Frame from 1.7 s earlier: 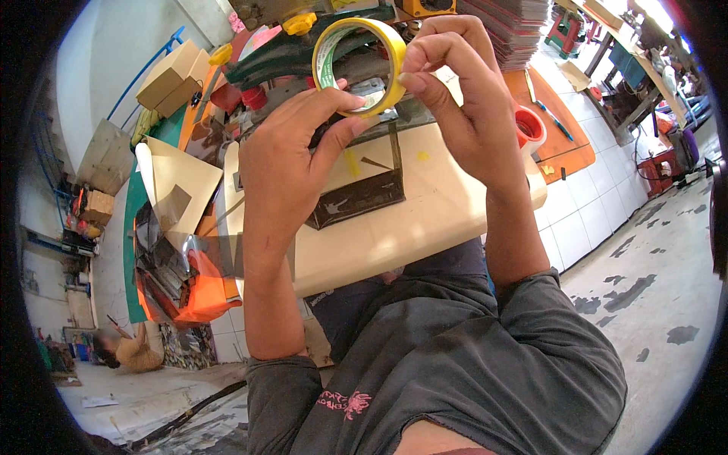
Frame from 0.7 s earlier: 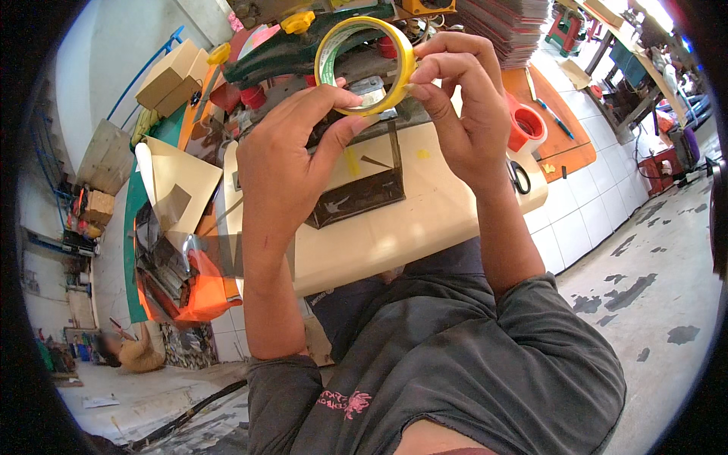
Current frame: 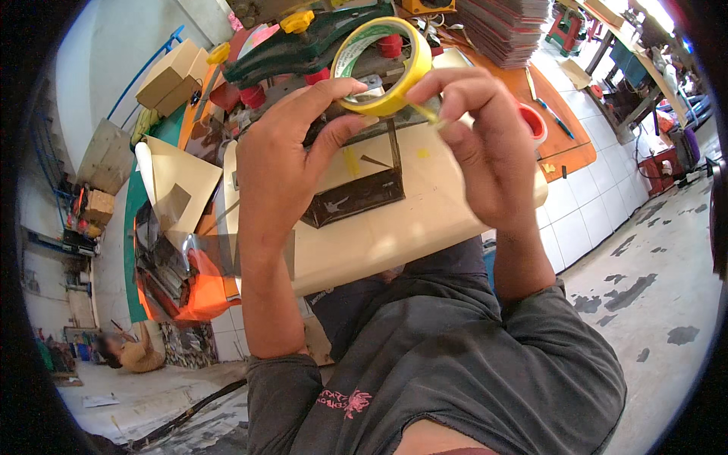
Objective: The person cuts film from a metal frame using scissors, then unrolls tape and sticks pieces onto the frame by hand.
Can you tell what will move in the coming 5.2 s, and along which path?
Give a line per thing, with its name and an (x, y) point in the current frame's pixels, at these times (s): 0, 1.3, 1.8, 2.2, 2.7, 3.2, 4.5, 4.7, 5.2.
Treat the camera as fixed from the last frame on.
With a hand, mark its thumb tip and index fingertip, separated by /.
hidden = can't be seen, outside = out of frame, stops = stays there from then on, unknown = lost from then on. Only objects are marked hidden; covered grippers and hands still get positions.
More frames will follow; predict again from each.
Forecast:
yellow tape roll: (381, 66) (372, 68) (370, 68) (371, 68) (369, 68) (368, 69) (368, 68) (366, 69) (460, 63)
long yellow tape strip: (425, 113) (438, 122) (435, 121) (435, 133) (430, 146) (434, 162) (495, 57) (434, 72) (492, 65)
left hand: (358, 116)/(352, 93) (357, 112)/(348, 98) (362, 115)/(350, 100) (362, 114)/(350, 99) (364, 114)/(350, 101) (364, 115)/(351, 101) (358, 115)/(348, 101) (356, 117)/(348, 101) (360, 105)/(338, 74)
right hand: (434, 121)/(440, 111) (401, 133)/(463, 128) (409, 121)/(428, 90) (398, 138)/(422, 130) (394, 126)/(403, 110) (396, 116)/(404, 104) (461, 73)/(481, 41) (415, 112)/(439, 27) (461, 101)/(486, 42)

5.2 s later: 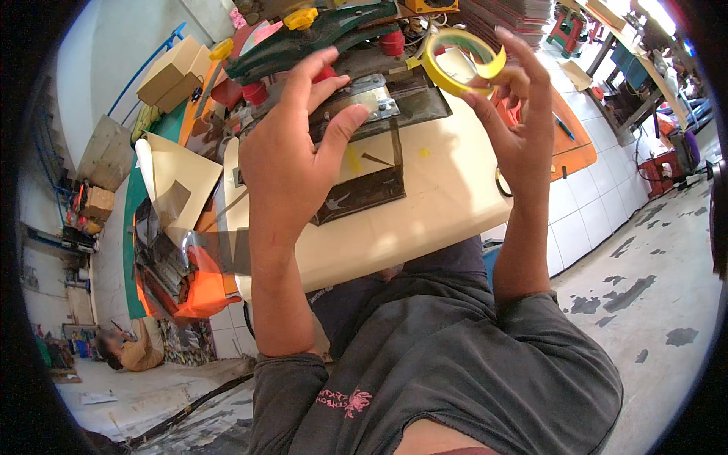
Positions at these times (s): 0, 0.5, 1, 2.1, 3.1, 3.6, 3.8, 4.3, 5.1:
yellow tape roll: (461, 63) (481, 141) (472, 156) stops
long yellow tape strip: (493, 65) (472, 138) (467, 32) (404, 47) (409, 77) (379, 85) (401, 102) (391, 118) (381, 120)
left hand: (361, 103)/(339, 72) (355, 103)/(342, 87) (355, 113)/(342, 101) (371, 144)/(355, 109) (362, 138)/(357, 111) (359, 139)/(354, 116) (361, 139)/(358, 114) (357, 139)/(354, 116) (353, 137)/(354, 113)
right hand: (462, 100)/(487, 42) (477, 160)/(475, 120) (432, 119)/(487, 24) (393, 129)/(416, 19) (410, 85)/(380, 78) (392, 93)/(338, 91) (391, 111)/(323, 97) (386, 129)/(301, 85) (376, 128)/(319, 70)

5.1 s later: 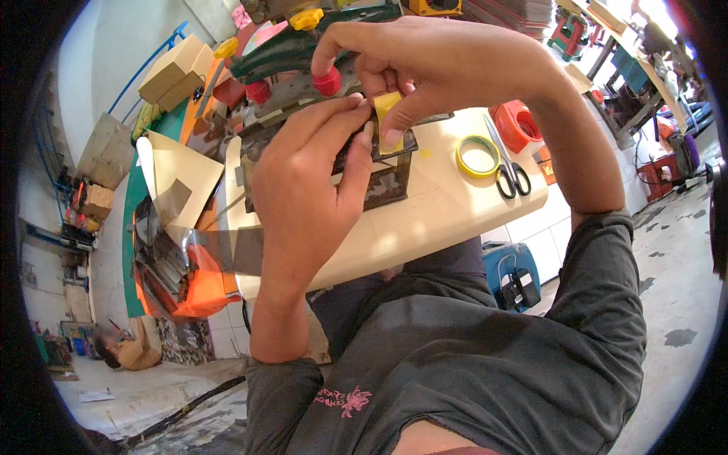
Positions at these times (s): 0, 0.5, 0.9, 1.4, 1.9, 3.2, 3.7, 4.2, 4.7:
long yellow tape strip: (389, 119) (396, 124) (398, 127) stops
left hand: (360, 135)/(362, 112) (365, 141)/(367, 112) (366, 142)/(365, 111) (364, 142)/(369, 117) (366, 140)/(378, 112) (362, 144)/(386, 109) stops
right hand: (384, 128)/(329, 68) (380, 102)/(374, 86) (380, 99)/(371, 80) (378, 99)/(370, 77) (380, 98)/(369, 76) (389, 99)/(400, 83) (391, 86)/(397, 83) (396, 93)/(401, 94) (445, 61)/(441, 51)

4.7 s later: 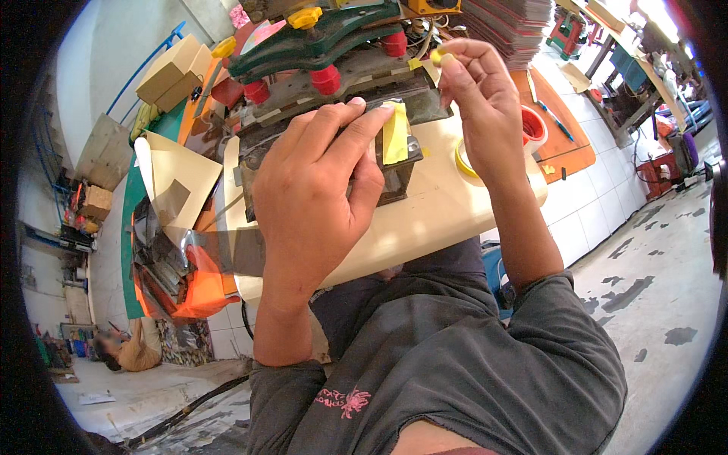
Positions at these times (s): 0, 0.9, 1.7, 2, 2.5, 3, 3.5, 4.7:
dark metal frame: (362, 163) (358, 160) (358, 160) (355, 155) (348, 151) (333, 152) (328, 150) (353, 144)
long yellow tape strip: (395, 133) (390, 126) (391, 124) (385, 116) (379, 104) (380, 99) (381, 98) (408, 78)
small yellow tape piece: (437, 57) (430, 114) (419, 87) (415, 77) hidden hidden hidden (415, 17)
left hand: (359, 146)/(385, 109) (356, 135)/(355, 96) (350, 131)/(350, 100) (347, 120)/(343, 93) (329, 95)/(327, 73) (285, 78)/(286, 51) (299, 148)/(284, 105) (341, 143)/(305, 108)
right hand: (442, 60)/(439, 50) (418, 153)/(417, 96) (417, 157)/(425, 69) (392, 152)/(408, 68) (368, 132)/(385, 55) (364, 120)/(377, 55) (366, 119)/(375, 48) (413, 114)/(417, 13)

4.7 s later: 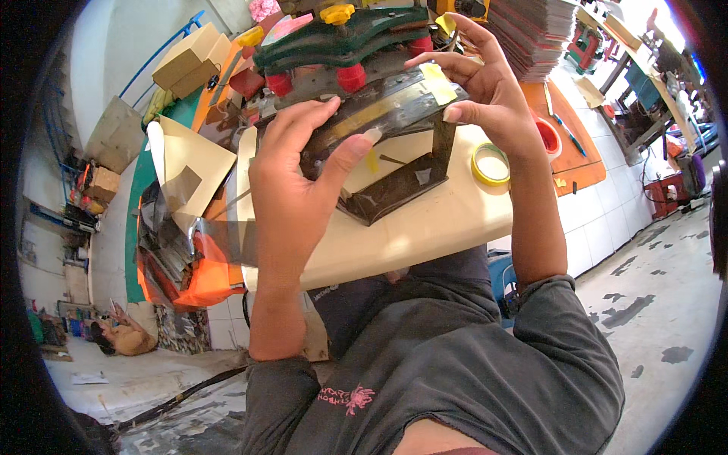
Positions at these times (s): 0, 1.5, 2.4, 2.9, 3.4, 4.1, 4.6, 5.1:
dark metal frame: (378, 143) (395, 147) stops
long yellow tape strip: (437, 83) (462, 92) (463, 97) (465, 102) hidden hidden hidden hidden
small yellow tape piece: (446, 24) (395, 85) (386, 100) (384, 98) (384, 96) (384, 98) (379, 98) (384, 91)
left hand: (367, 141)/(333, 104) (388, 135)/(366, 104) stops
right hand: (439, 118)/(447, 20) (417, 91)/(386, 68) (378, 96)/(388, 92) (378, 93)/(389, 85) (389, 87)/(384, 75) (405, 102)/(401, 91) (402, 99)/(402, 89) (404, 91)/(404, 77)

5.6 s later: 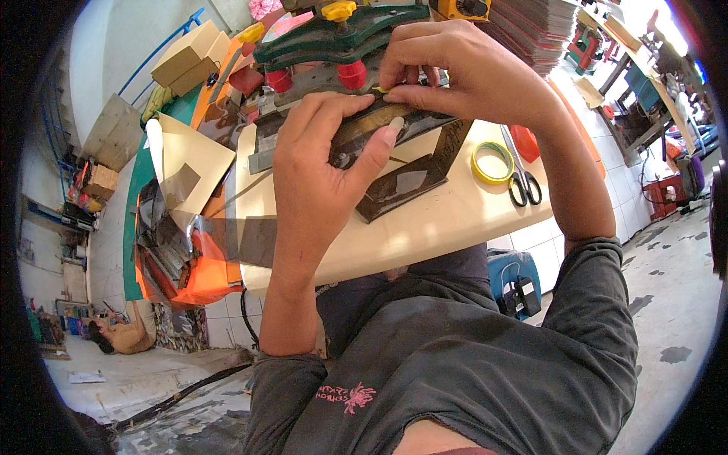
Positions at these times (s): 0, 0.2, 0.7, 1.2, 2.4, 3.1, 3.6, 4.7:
left hand: (389, 132)/(364, 105) (389, 132)/(363, 105) (390, 133)/(364, 106) (383, 133)/(365, 103) (388, 131)/(363, 105) (376, 117)/(356, 97) (364, 111)/(360, 95) (379, 121)/(358, 95)
right hand: (398, 94)/(397, 77) (397, 87)/(396, 74) (400, 88)/(396, 79) (415, 103)/(398, 94) (434, 93)/(383, 87) (436, 83)/(389, 78) (450, 121)/(414, 109) (401, 114)/(414, 105)

